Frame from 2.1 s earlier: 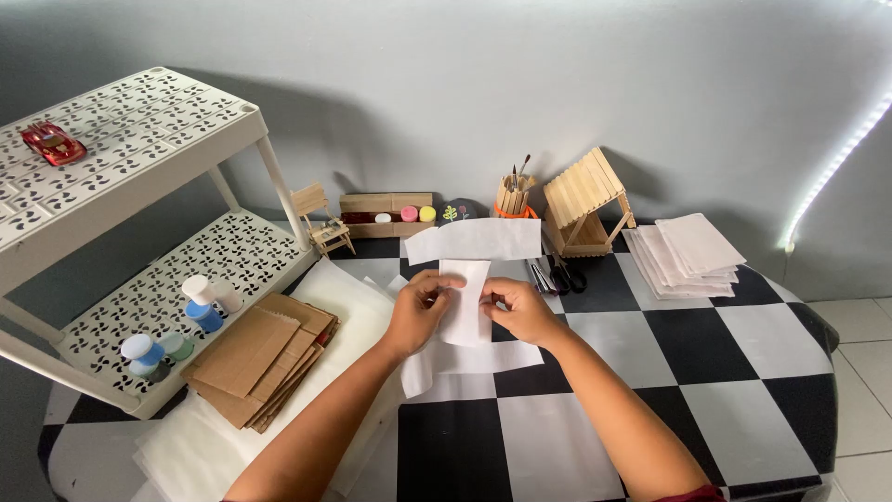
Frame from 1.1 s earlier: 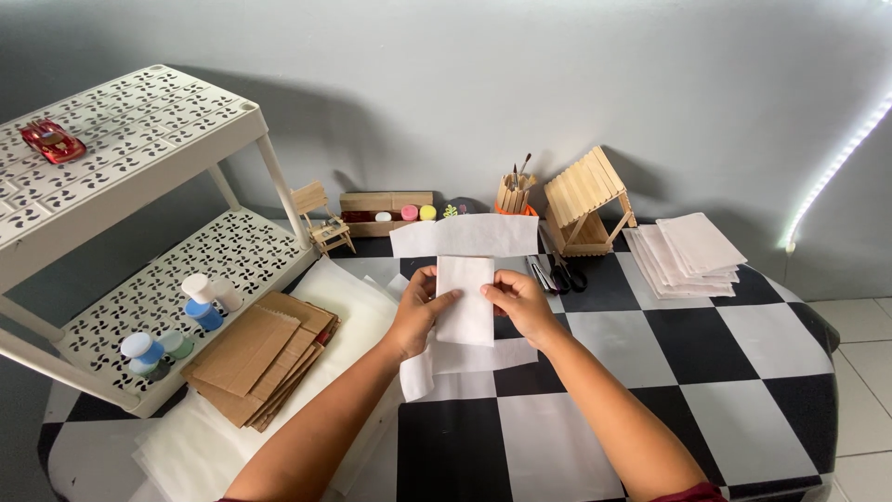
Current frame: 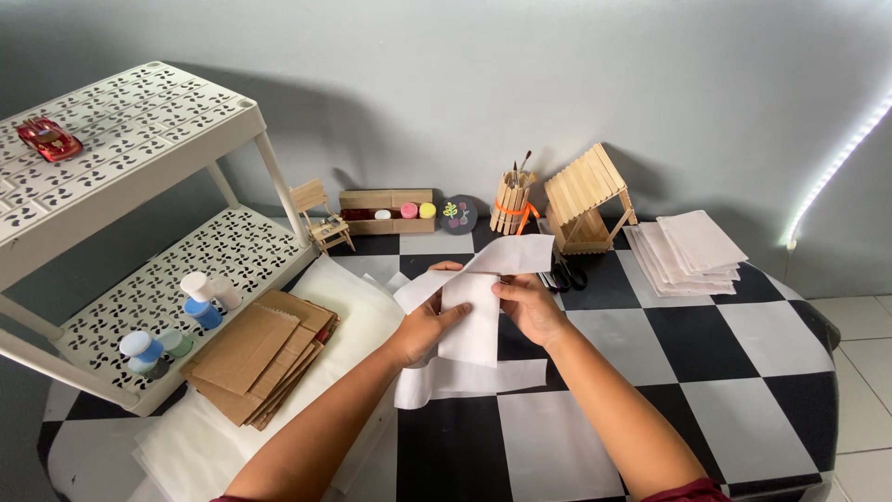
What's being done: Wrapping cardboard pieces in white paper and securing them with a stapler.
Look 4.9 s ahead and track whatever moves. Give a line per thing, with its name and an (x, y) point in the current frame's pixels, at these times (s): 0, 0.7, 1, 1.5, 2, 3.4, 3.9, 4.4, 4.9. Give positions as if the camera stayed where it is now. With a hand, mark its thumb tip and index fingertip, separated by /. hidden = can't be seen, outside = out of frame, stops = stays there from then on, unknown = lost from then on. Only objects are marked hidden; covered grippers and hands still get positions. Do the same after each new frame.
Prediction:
cardboard piece wrapped in white paper: (470, 315) (467, 322) (464, 325) (459, 322) (434, 292) (456, 299) (464, 304) (465, 293) (463, 288)
left hand: (489, 306)/(470, 281) (470, 315)/(465, 285) (473, 307)/(470, 304) (466, 304)/(463, 302) (424, 256)/(424, 265) (456, 276)/(436, 274) (455, 292)/(438, 285) (454, 285)/(446, 281) (466, 288)/(454, 284)
right hand: (492, 289)/(486, 270) (498, 301)/(487, 288) (492, 305)/(484, 290) (507, 296)/(500, 291) (490, 307)/(480, 305) (492, 295)/(488, 285) (475, 306)/(473, 298) (490, 305)/(474, 253) (450, 324)/(472, 256)

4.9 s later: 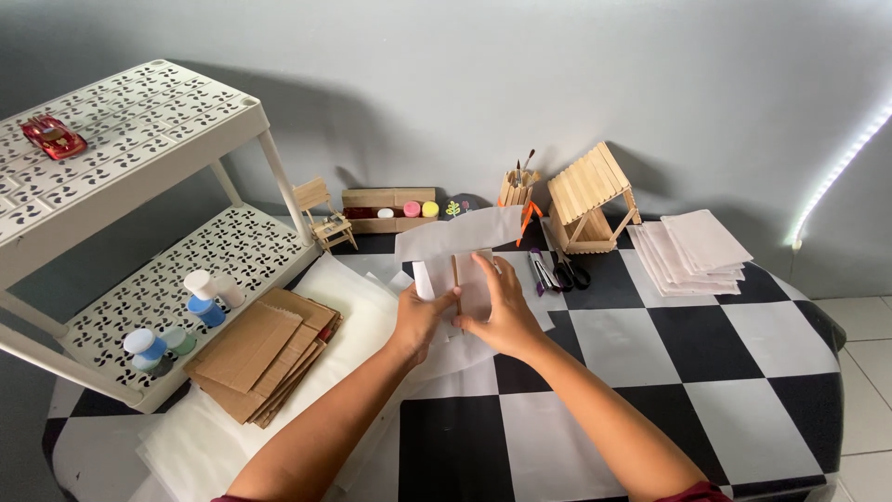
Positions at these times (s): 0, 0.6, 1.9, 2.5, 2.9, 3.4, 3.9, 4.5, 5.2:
cardboard piece wrapped in white paper: (464, 287) (471, 284) (478, 298) (481, 298) (486, 306) (469, 283) (463, 293) (457, 304) (454, 302)
left hand: (468, 287)/(456, 283) (451, 283)/(441, 279) (459, 296)/(458, 288) (474, 300)/(477, 285) (476, 312)/(484, 289) (429, 269)/(437, 263) (440, 277)/(434, 266) (444, 281)/(429, 258) (440, 280)/(402, 263)
right hand: (451, 324)/(474, 255) (513, 271)/(526, 232) (500, 284)/(490, 286) (506, 284)/(497, 275) (513, 303)/(511, 297) (499, 287)/(499, 273) (482, 299)/(480, 284) (474, 311)/(476, 293) (468, 306)/(471, 290)

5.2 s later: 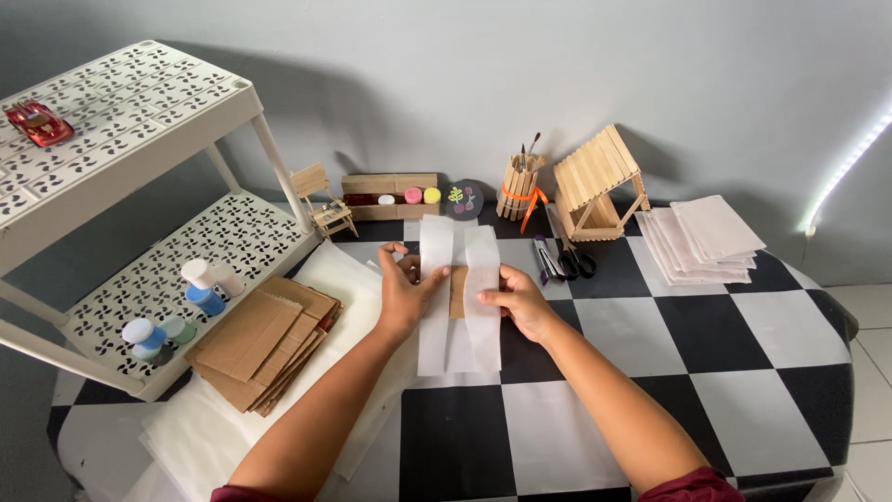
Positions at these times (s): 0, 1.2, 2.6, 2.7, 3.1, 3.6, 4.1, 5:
cardboard piece wrapped in white paper: (459, 293) (468, 289) (474, 300) (474, 300) (472, 291) (477, 283) stops
left hand: (444, 271)/(405, 253) (445, 271)/(442, 262) (434, 277)/(458, 263) (441, 287)/(463, 261) (440, 285)/(452, 251) (455, 278)/(451, 270) stops
right hand: (473, 297)/(476, 281) (483, 291)/(488, 258) (489, 290)/(483, 281) (492, 286)/(484, 278) (501, 280)/(490, 263) (505, 268)/(522, 249) (508, 260)/(506, 270) (517, 255)/(517, 256)

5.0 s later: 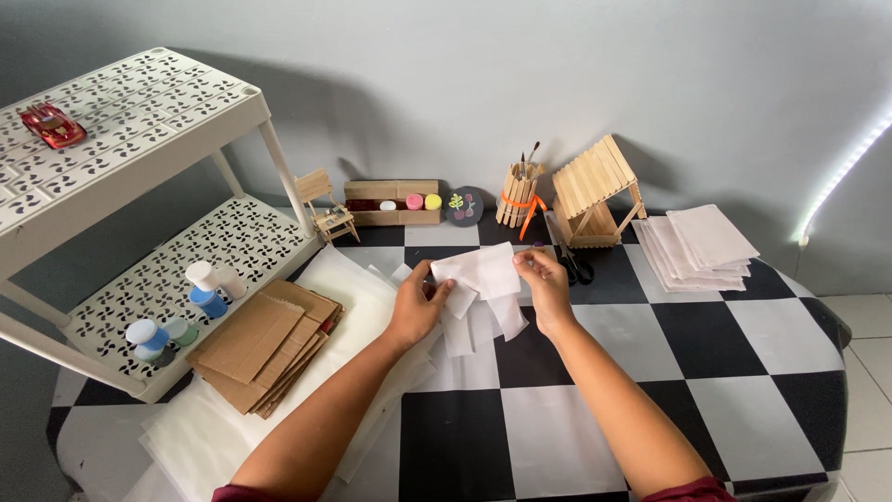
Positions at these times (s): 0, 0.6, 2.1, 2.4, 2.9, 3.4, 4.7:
cardboard piece wrapped in white paper: (477, 283) (481, 289) (499, 346) (497, 351) (496, 349) (494, 347) (470, 272)
purple and silver stapler: hidden hidden (542, 258) (542, 258) (510, 256) (503, 267) (531, 274)
left hand: (447, 283)/(443, 272) (453, 286)/(448, 278) (482, 329)/(483, 295) (482, 332)/(486, 301) (480, 328)/(485, 302) (480, 326)/(486, 300) (449, 292)/(444, 266)
right hand: (514, 259)/(514, 261) (525, 254)/(526, 246) (524, 264)/(552, 268) (534, 271)/(554, 266) (508, 258)/(508, 263) (496, 271)/(500, 274) (532, 250)/(536, 252)

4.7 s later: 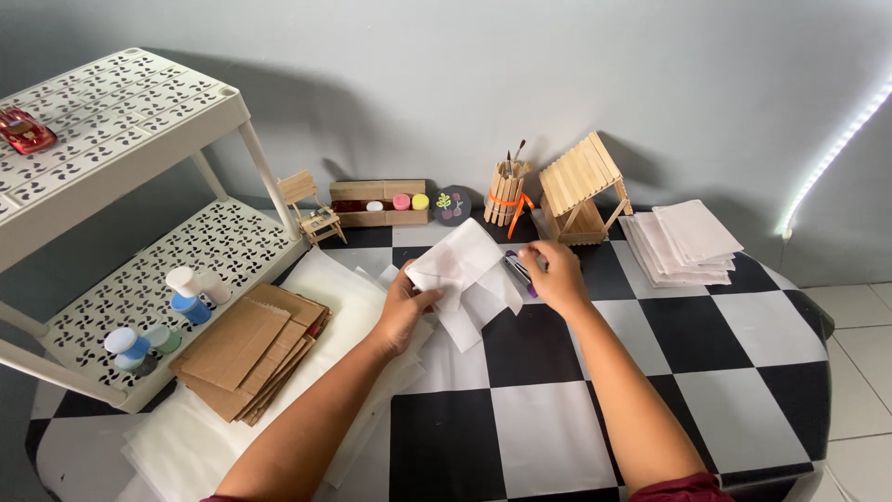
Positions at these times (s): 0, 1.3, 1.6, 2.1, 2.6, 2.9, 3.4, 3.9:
cardboard piece wrapped in white paper: (460, 272) (468, 314) (468, 315) (468, 308) (464, 310) (462, 275) (469, 284) (473, 289)
left hand: (439, 293)/(434, 267) (464, 307)/(458, 292) (462, 306)/(459, 293) (458, 298)/(456, 288) (465, 302)/(459, 278) (442, 282)/(430, 272) (457, 291)/(440, 277) (460, 294)/(437, 267)
right hand: (521, 250)/(525, 251) (475, 282)/(477, 270) (480, 276)/(484, 283) (478, 280)/(494, 286) (477, 277)/(481, 283) (492, 266)/(491, 263) (480, 279)/(494, 280) (465, 278)/(480, 285)

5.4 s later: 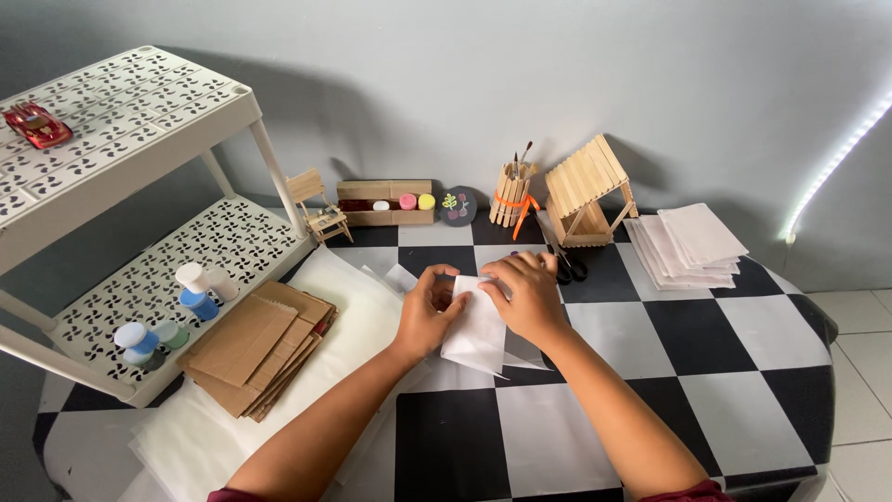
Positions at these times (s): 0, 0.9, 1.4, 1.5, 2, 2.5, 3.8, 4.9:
cardboard piece wrapped in white paper: (477, 323) (476, 325) (471, 328) (471, 330) (479, 331) (479, 325) (483, 350) (456, 256)
purple and silver stapler: (522, 267) (522, 267) (522, 267) (522, 267) (522, 267) (522, 267) (488, 268) (508, 257)
left hand: (467, 297)/(455, 276) (466, 295)/(458, 270) (463, 293)/(464, 276) (465, 294)/(465, 277) (470, 295)/(465, 276) (464, 291)/(464, 293) (475, 314)/(472, 313) (455, 287)/(436, 263)
right hand: (484, 284)/(484, 274) (488, 280)/(486, 281) (484, 287)/(489, 289) (485, 288)/(491, 290) (498, 296)/(494, 302) (532, 257)/(530, 253) (482, 279)/(484, 283) (489, 267)/(486, 271)

